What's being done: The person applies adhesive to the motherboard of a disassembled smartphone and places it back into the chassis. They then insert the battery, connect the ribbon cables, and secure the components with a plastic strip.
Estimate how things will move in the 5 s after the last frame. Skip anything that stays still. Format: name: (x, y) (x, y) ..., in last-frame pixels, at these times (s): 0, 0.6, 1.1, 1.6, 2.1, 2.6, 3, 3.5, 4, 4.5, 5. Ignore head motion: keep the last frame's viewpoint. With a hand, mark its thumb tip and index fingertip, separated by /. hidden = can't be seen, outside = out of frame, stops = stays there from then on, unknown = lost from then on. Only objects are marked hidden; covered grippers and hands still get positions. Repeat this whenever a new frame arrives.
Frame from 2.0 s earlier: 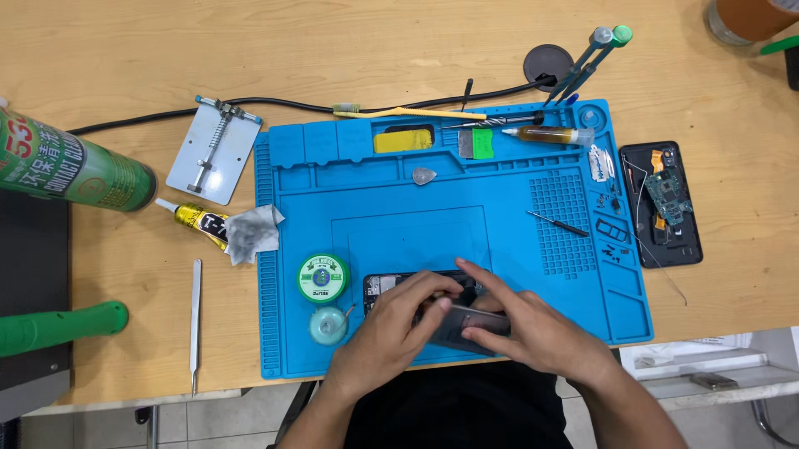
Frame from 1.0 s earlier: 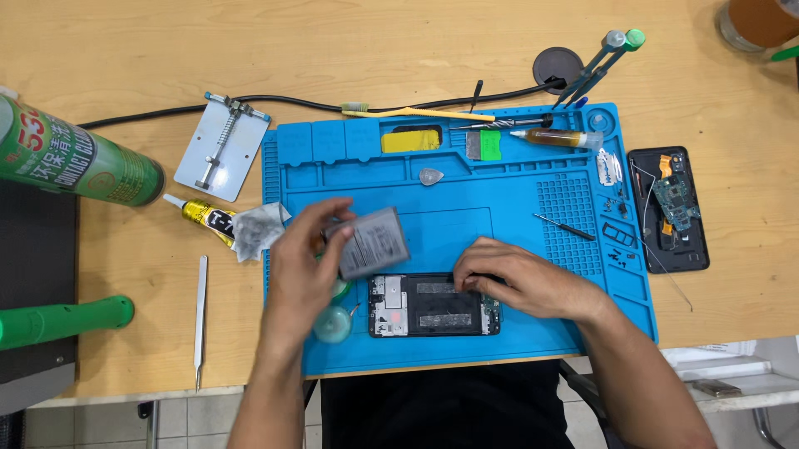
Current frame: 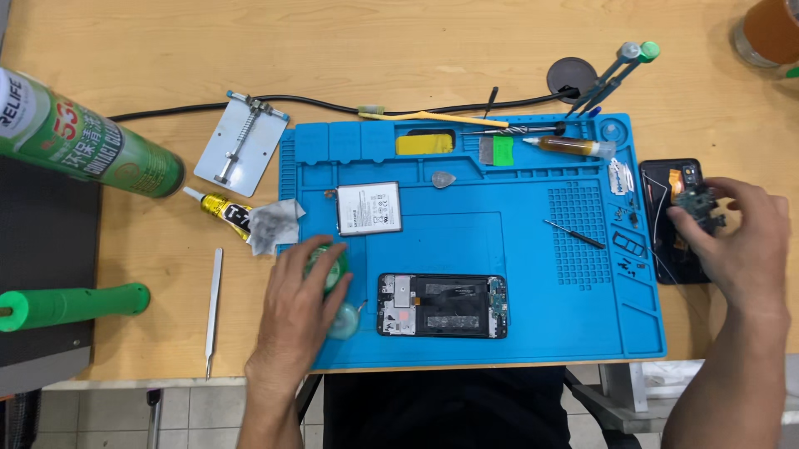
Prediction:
green phone motherboard: (699, 208) (541, 254) (388, 298) (385, 304) (391, 299) (396, 297) stops
green solder wire spool: (327, 267) (300, 258) stops
small teal desoldering wick spool: (342, 321) (305, 313) (267, 291) stops
left hand: (350, 278)/(343, 244) (322, 328)/(311, 293) (395, 328)/(402, 275) (396, 337)/(393, 274) (403, 330)/(400, 282) (400, 310)/(396, 287) (383, 316)/(393, 301) (327, 290)/(335, 279) (356, 243)/(344, 205) (367, 248)/(369, 215) (400, 315)/(389, 276)
right hand: (676, 213)/(706, 185) (415, 322)/(382, 303) (437, 315)/(420, 282) (428, 313)/(421, 286) (431, 300)/(427, 286) (429, 300)/(423, 285) (429, 302)/(425, 285) (463, 292)/(457, 267) (484, 291)/(478, 274) (486, 290)/(481, 267) (481, 294)/(473, 272)

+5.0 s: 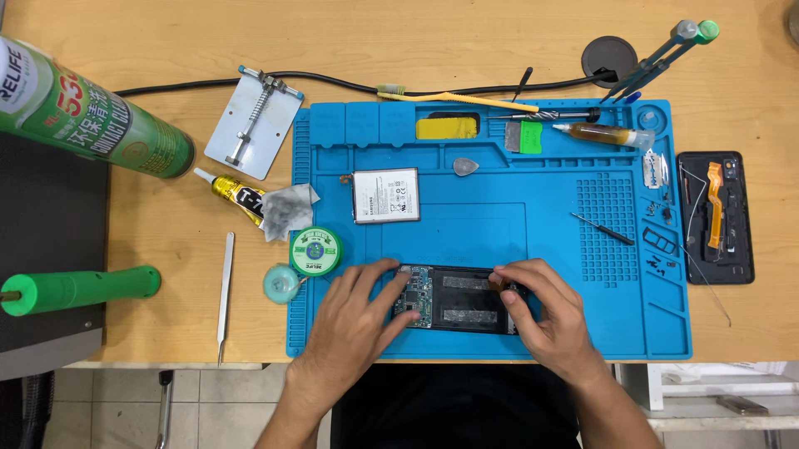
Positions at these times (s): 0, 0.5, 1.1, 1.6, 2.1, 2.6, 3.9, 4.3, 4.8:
green phone motherboard: (416, 297) (416, 303) (413, 240) stops
yellow T-7000 glue tube: (242, 198) (242, 198) (242, 198) (175, 196) (477, 304) (469, 309) (445, 275) stops
white glue cap: (204, 175) (204, 175) (204, 175) (262, 214) (333, 261) (422, 321) (346, 300) stops
left hand: (417, 312)/(407, 272) (420, 337)/(412, 285) (352, 214)/(355, 181) (186, 213)/(155, 185) (447, 327)/(443, 293) (425, 317)/(424, 302) (366, 290)/(366, 299) stops
right hand: (504, 295)/(496, 272) (501, 296)/(488, 272) (518, 297)/(506, 288) (531, 303)/(516, 285) (508, 297)/(483, 274) (505, 305)/(466, 289) (449, 282)/(434, 262) (444, 287)/(430, 266) (441, 279)/(424, 262)

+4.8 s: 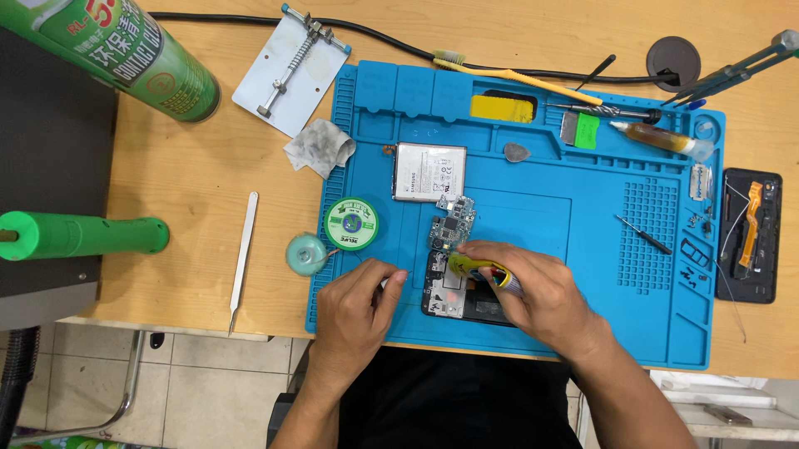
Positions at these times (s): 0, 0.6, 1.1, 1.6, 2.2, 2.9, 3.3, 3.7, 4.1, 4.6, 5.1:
yellow T-7000 glue tube: (484, 268) (505, 268) (490, 283) (487, 280) (488, 281) (483, 270) (490, 270) (640, 311) (720, 315) (724, 312) (697, 293)
white glue cap: (385, 283) (385, 276) (373, 281) hidden hidden (363, 283) (362, 281) (460, 309) (508, 314) (511, 312) (506, 281)
left hand: (403, 273)/(397, 284) (395, 274)/(398, 275) (365, 273)/(374, 290) (373, 272)/(380, 285) (375, 272)/(380, 284) (377, 272)/(380, 284) (376, 271)/(381, 281) (482, 317)/(482, 300) (549, 322)/(533, 306) (553, 322)/(541, 303) (578, 334)/(562, 240)
right hand: (485, 271)/(469, 251) (518, 265)/(494, 246) (497, 283)/(482, 264) (496, 282)/(485, 265) (494, 282)/(483, 267) (491, 272)/(481, 254) (499, 271)/(486, 256) (599, 335)/(594, 284) (638, 332)/(628, 287) (634, 326)/(623, 283) (579, 307)/(587, 267)

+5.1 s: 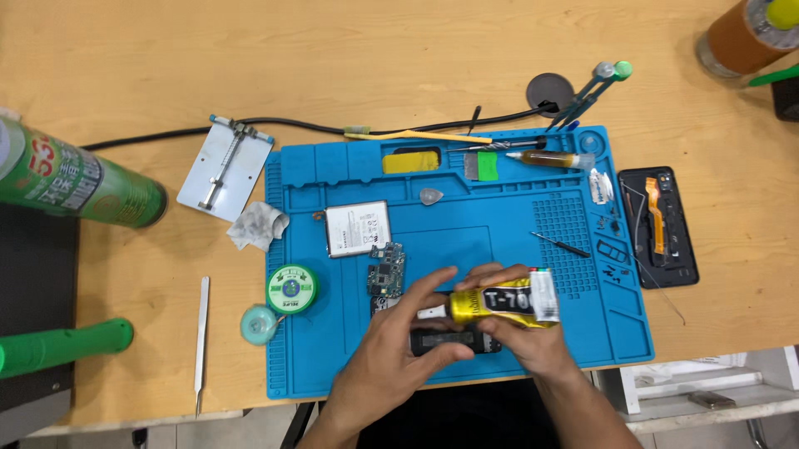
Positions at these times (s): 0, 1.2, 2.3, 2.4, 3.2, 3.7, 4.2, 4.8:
yellow T-7000 glue tube: (502, 301) (428, 245) stops
white glue cap: (432, 312) (385, 252) stops
left hand: (472, 349)/(459, 268) (347, 296)/(341, 275) (510, 242)/(520, 231) (540, 244)/(542, 232) (606, 212)/(599, 212) (616, 211)/(627, 199) (436, 264)/(453, 252) (373, 324)/(373, 317)
right hand: (482, 324)/(485, 287) (634, 241)/(634, 225) (631, 226)/(630, 223) (631, 225)/(627, 224) (642, 228)/(637, 235) (639, 230)/(635, 229) (484, 259)/(471, 254) (485, 266)/(483, 253)

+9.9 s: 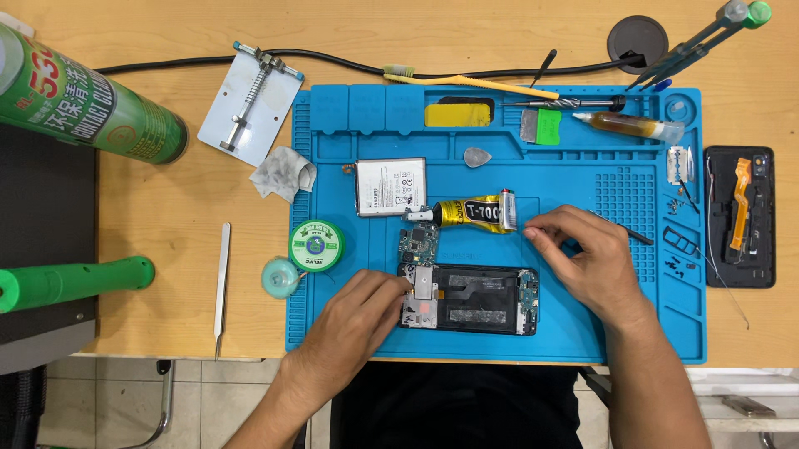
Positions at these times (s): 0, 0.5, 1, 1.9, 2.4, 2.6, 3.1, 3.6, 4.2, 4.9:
left hand: (402, 304)/(410, 288) (403, 298)/(407, 286) (399, 291)/(397, 296) (389, 322)/(407, 290) (383, 320)/(401, 291) (383, 313)/(398, 288) (385, 315)/(397, 287) (385, 313)/(396, 288) (393, 312)/(400, 290) (386, 288)/(391, 274)
right hand: (527, 236)/(528, 229) (527, 236)/(528, 229) (526, 236)/(527, 229) (529, 238)/(529, 226) (447, 294)/(421, 284) (447, 300)/(419, 290) (443, 294)/(419, 287) (445, 292)/(423, 288) (468, 302)/(464, 262) (473, 311)/(474, 268)

